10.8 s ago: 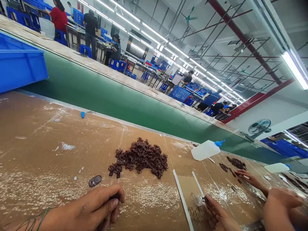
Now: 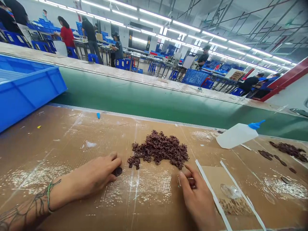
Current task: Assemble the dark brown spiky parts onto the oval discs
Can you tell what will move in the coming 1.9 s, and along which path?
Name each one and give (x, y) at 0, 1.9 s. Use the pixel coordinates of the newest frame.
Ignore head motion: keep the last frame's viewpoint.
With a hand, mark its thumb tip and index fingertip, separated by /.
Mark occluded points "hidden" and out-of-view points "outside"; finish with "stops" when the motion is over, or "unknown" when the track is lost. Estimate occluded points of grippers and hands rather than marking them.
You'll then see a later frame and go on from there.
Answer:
dark brown oval disc: (117, 171) (132, 204)
left hand: (113, 174)/(117, 172) (143, 207)/(136, 215)
right hand: (183, 174)/(184, 170) (251, 200)/(252, 195)

